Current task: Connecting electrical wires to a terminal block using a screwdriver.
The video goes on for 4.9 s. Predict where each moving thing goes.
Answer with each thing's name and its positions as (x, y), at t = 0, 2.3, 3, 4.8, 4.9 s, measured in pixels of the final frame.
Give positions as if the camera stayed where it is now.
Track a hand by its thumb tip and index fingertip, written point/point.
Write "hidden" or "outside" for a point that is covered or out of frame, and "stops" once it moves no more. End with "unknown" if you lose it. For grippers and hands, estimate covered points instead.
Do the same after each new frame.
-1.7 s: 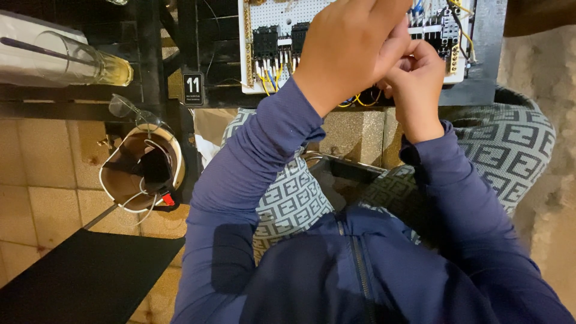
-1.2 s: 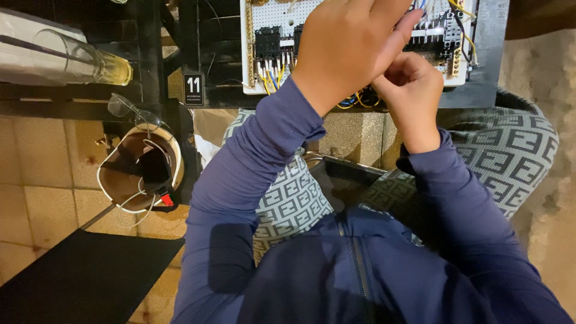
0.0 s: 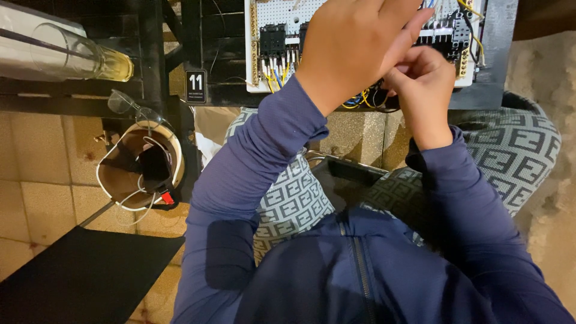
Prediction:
orange and blue screwdriver: hidden hidden (404, 4) (424, 7) (425, 6)
short black wire with white ends: (387, 110) (379, 106) (389, 101) (419, 58) (415, 61)
left hand: (425, 10)/outside (422, 19)/outside (408, 17)/outside (434, 13)/outside (436, 14)/outside
right hand: (388, 70)/(394, 63) (382, 49)/(402, 43) (384, 60)/(413, 45) (461, 40)/(454, 46) (454, 40)/(449, 48)

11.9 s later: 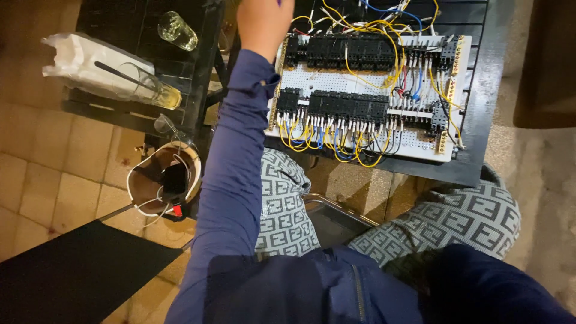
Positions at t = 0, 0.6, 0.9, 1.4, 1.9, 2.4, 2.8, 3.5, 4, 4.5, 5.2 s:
orange and blue screwdriver: hidden hidden hidden (349, 118) (345, 115) (350, 122) (342, 89) (371, 89) (377, 103) (382, 115) hidden
short black wire with white ends: hidden (257, 12) (295, 34) (429, 110) (445, 116) (448, 140) (415, 155) (402, 155) stops
left hand: outside/(280, 11) (314, 14)/(309, 18) outside (373, 123)/(385, 111) (380, 117)/(387, 109) (380, 128)/(374, 132) (352, 100)/(376, 68) (380, 93)/(391, 69) (406, 109)/(404, 97) (401, 108)/(411, 69) (404, 101)/(423, 66)

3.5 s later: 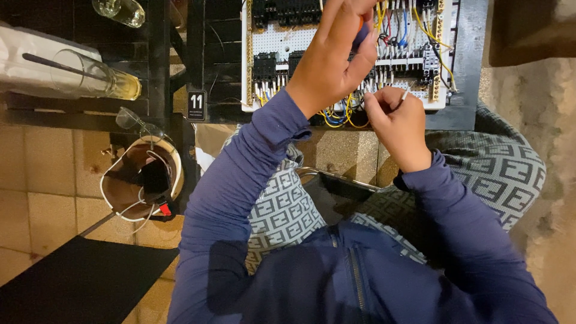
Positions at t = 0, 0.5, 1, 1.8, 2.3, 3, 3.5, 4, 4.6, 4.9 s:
orange and blue screwdriver: (362, 31) (368, 48) (374, 63) hidden hidden hidden hidden (391, 47) (382, 34) (381, 37)
short black wire with white ends: (395, 107) (396, 103) (393, 107) (394, 106) (391, 105) (384, 109) (391, 99) (391, 95) stops
left hand: (371, 35)/(383, 2) (400, 51)/(399, 35) (393, 52)/(404, 0) (395, 44)/outside (422, 33)/outside (406, 44)/(423, 5) (391, 40)/(410, 10) (414, 45)/(409, 13) (382, 42)/(389, 24) (384, 42)/(398, 23)
right hand: (369, 94)/(379, 115) (370, 94)/(381, 116) (369, 93)/(392, 117) (370, 96)/(396, 117) (366, 92)/(394, 114) (364, 93)/(376, 105) (369, 97)/(399, 113) (369, 91)/(396, 108) (367, 89)/(389, 108) (365, 89)/(384, 108)

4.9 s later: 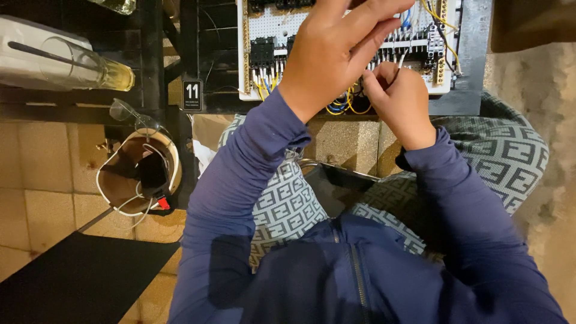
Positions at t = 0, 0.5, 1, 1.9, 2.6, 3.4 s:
orange and blue screwdriver: (386, 14) (384, 19) (376, 22) (418, 15) (416, 15) hidden
short black wire with white ends: (393, 79) (394, 79) (398, 87) (386, 92) stops
left hand: (390, 19)/outside (386, 32)/outside (380, 27)/outside (417, 25)/outside (411, 24)/outside (412, 27)/outside
right hand: (367, 74)/(387, 94) (366, 73)/(382, 95) (405, 67)/(402, 62) (401, 65)/(405, 61) (403, 73)/(408, 61) (399, 68)/(405, 72)

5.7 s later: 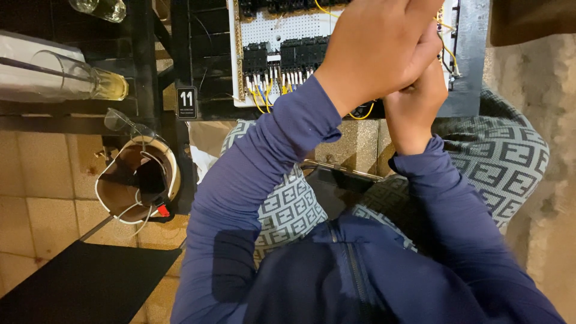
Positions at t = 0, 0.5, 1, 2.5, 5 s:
left hand: (435, 22)/outside (476, 24)/outside unknown
right hand: (400, 71)/(409, 81) (398, 69)/(405, 80) (395, 66)/(401, 79) (395, 72)/(414, 94) (386, 79)/(390, 74)

